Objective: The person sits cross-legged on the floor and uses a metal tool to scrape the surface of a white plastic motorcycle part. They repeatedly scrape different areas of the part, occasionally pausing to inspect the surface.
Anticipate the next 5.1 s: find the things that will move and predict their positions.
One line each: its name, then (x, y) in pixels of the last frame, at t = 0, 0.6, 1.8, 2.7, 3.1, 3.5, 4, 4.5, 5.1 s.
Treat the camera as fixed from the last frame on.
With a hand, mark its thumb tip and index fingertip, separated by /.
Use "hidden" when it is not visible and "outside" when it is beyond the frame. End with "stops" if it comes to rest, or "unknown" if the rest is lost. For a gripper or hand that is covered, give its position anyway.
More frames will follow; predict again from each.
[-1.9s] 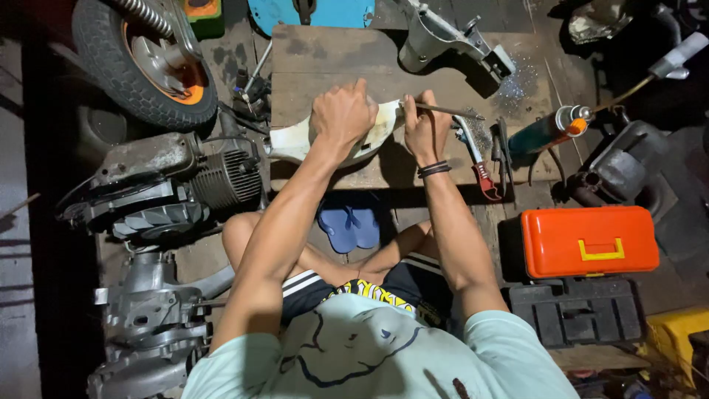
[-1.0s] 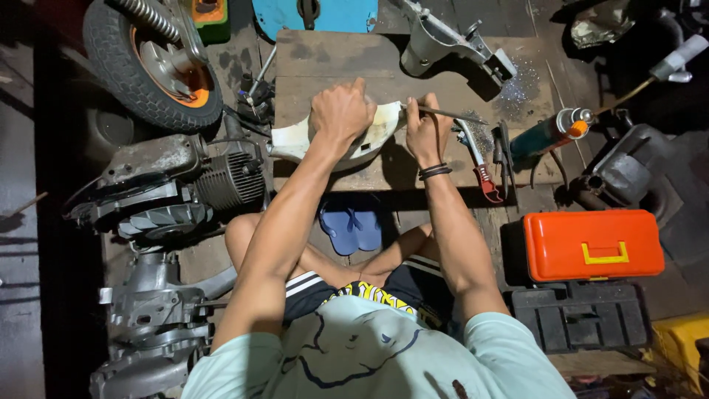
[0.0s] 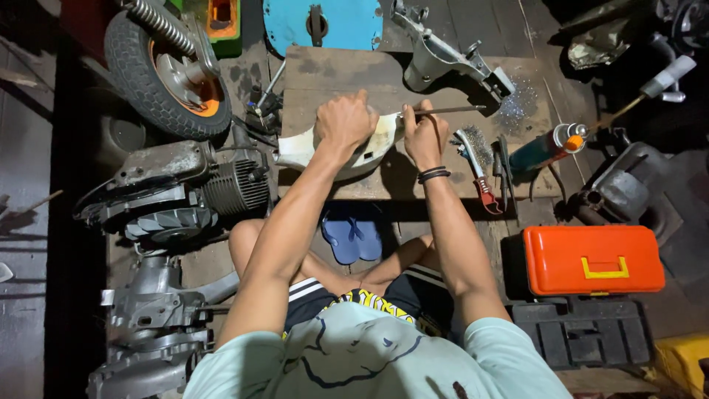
long thin metal scraper: (444, 110) (423, 121) (404, 143) (406, 141) (420, 150) (399, 149) (414, 161) (405, 156) (401, 157)
left hand: (372, 116)/(362, 103) (373, 119)/(364, 108) (375, 117)/(364, 108) (382, 118)/(365, 111) (372, 131)/(347, 115) (331, 143)/(312, 111) (342, 148)/(325, 126) (350, 136)/(334, 107) (362, 117)/(339, 116)
right hand: (406, 107)/(413, 116) (413, 106)/(409, 108) (401, 110)/(406, 125) (405, 110)/(407, 124) (422, 118)/(422, 129) (401, 114)/(405, 122) (406, 129)/(411, 140) (403, 123)/(403, 139) (394, 120)/(394, 133)

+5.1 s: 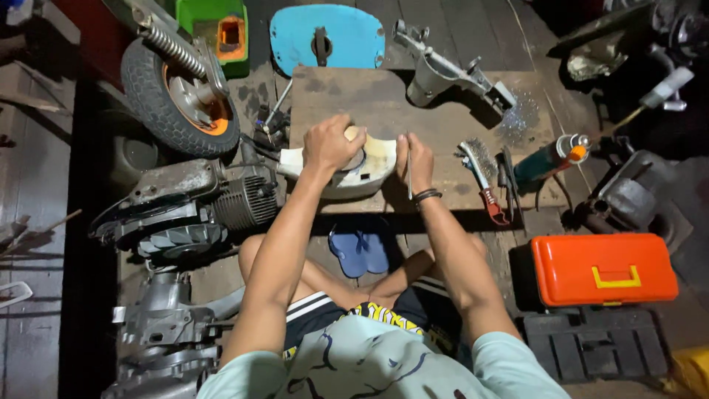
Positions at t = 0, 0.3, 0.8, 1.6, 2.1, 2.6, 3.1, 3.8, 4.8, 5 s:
long thin metal scraper: (409, 171) (424, 151) (441, 140) (452, 150) (447, 149) (447, 151) (442, 146) (445, 147) (447, 141) (448, 140)
left hand: (369, 133)/(347, 133) (370, 132)/(351, 130) (353, 132)/(338, 133) (360, 138)/(349, 138) stops
right hand: (401, 136)/(401, 148) (411, 132)/(411, 143) (414, 127)/(415, 119) (416, 137)/(420, 141) stops

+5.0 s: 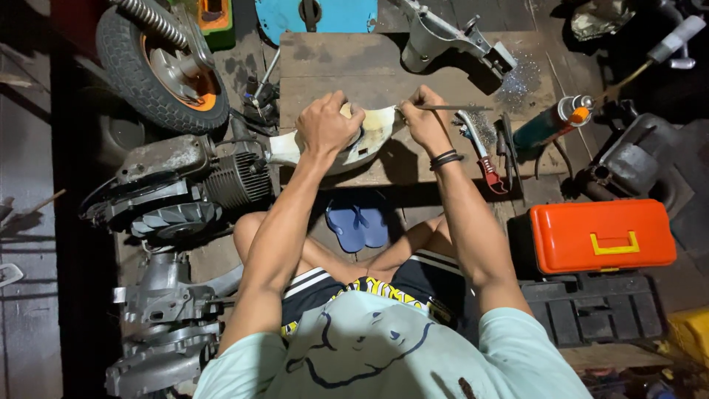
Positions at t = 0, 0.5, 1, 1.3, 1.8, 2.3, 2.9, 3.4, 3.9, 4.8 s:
white plastic motorcycle handlebar cover: (343, 151) (348, 148) (342, 150) (342, 152) (345, 150) (346, 149) (343, 149) (347, 152) (352, 151) (381, 130)
long thin metal scraper: (444, 107) (435, 100) (408, 128) (400, 130) (399, 135) (400, 138) (403, 130) (413, 144) (415, 143) (423, 157)
left hand: (356, 110)/(344, 109) (362, 108)/(350, 107) (350, 106)/(339, 106) (353, 108)/(341, 111) (354, 108)/(341, 110) (355, 107)/(342, 108) (355, 104)/(340, 106) (368, 111)/(352, 113) (375, 112)/(357, 109) (434, 118)/(419, 94)
right hand: (407, 102)/(411, 107) (403, 94)/(410, 98) (385, 110)/(401, 115) (383, 109)/(399, 120) (396, 100)/(401, 118) (397, 103)/(401, 121) (393, 101)/(398, 120) (402, 108)/(407, 126) (407, 109)/(410, 127) (436, 122)/(433, 130)

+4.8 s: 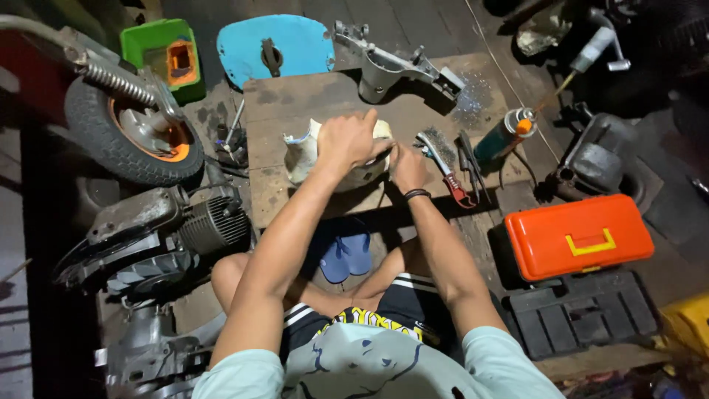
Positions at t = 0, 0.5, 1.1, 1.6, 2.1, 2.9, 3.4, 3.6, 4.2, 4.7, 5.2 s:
white plastic motorcycle handlebar cover: (341, 161) (332, 165) (321, 169) (302, 180) (303, 178) (305, 183) (302, 182) (305, 177) stops
long thin metal scraper: (389, 181) (383, 178) (377, 166) (341, 166) (340, 179) (345, 179) (354, 159) (355, 156) (349, 165) stops
left hand: (386, 145)/(369, 125) (375, 142)/(350, 125) (355, 138)/(326, 123) (300, 151)/(274, 156) (298, 149)/(274, 153) (302, 159)/(275, 161) (302, 165)/(272, 166) (307, 159)/(278, 163) (298, 157)/(275, 160) (291, 159)/(269, 159) (293, 154)/(271, 158)
right hand: (395, 147)/(394, 154) (387, 139)/(389, 152) (377, 133)/(382, 149) (341, 127)/(351, 138) (345, 127)/(352, 137) (347, 133)/(357, 144) (348, 129)/(354, 142) (348, 130)/(357, 144) (346, 127)/(355, 139) stops

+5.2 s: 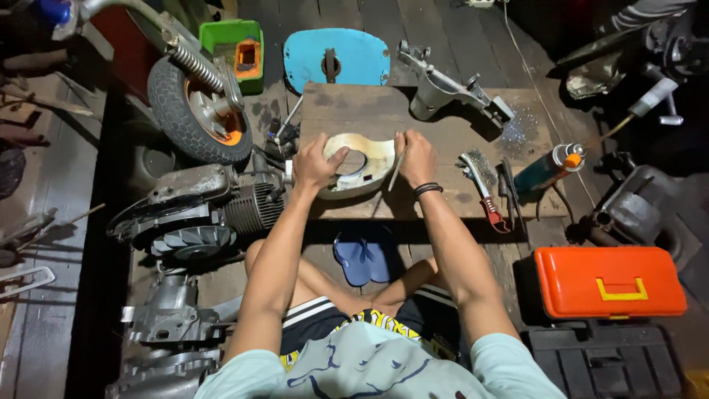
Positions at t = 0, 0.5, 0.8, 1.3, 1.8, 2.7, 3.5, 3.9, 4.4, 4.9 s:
white plastic motorcycle handlebar cover: (352, 173) (357, 171) (362, 171) (364, 173) (350, 156) (342, 159) (347, 154) (358, 160) (354, 162) (361, 160)
long thin metal scraper: (397, 168) (404, 170) (410, 171) (417, 173) (435, 178) (431, 177) (412, 172) (409, 162) (429, 171) (437, 162)
left hand: (349, 150)/(326, 151) (355, 152)/(331, 153) (365, 153)/(337, 153) (381, 157)/(351, 150) (378, 147)/(350, 133) (367, 155)/(336, 139) (337, 127)/(320, 144) (361, 134)/(343, 149) (366, 139)/(348, 154) (371, 143)/(355, 155)
right hand: (398, 134)/(405, 147) (404, 138)/(409, 152) (410, 139)/(413, 153) (416, 141)/(417, 157) (420, 158)/(425, 157) (404, 148)/(403, 144) (421, 163)/(426, 119) (396, 155)/(392, 150) (391, 163)/(383, 151) (394, 161)/(383, 153)

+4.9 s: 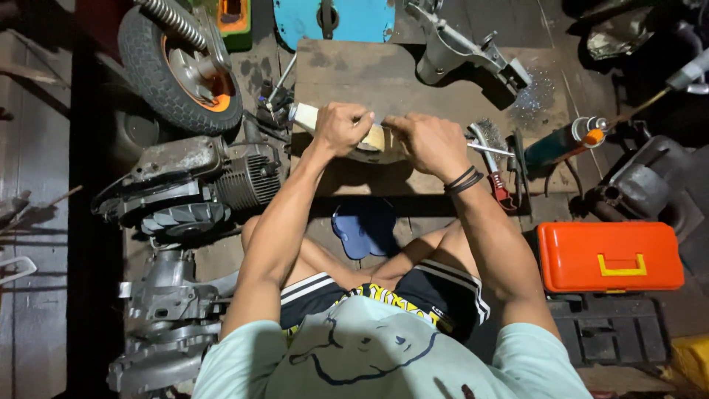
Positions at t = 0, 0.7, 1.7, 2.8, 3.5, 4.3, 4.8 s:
long thin metal scraper: (449, 140) (449, 136) (445, 138) (456, 143) (463, 144) (455, 140) (460, 138)
left hand: (374, 115)/(357, 128) (370, 116)/(354, 130) (371, 119)/(352, 131) (383, 127)/(364, 139) (390, 128)/(373, 138) (379, 126)/(365, 138) (384, 124)/(367, 137)
right hand: (400, 137)/(388, 128) (395, 135)/(393, 131) (397, 134)/(394, 134) (405, 151)/(403, 148) (407, 150)/(407, 149) (399, 144)/(398, 142) (405, 148)/(407, 143)

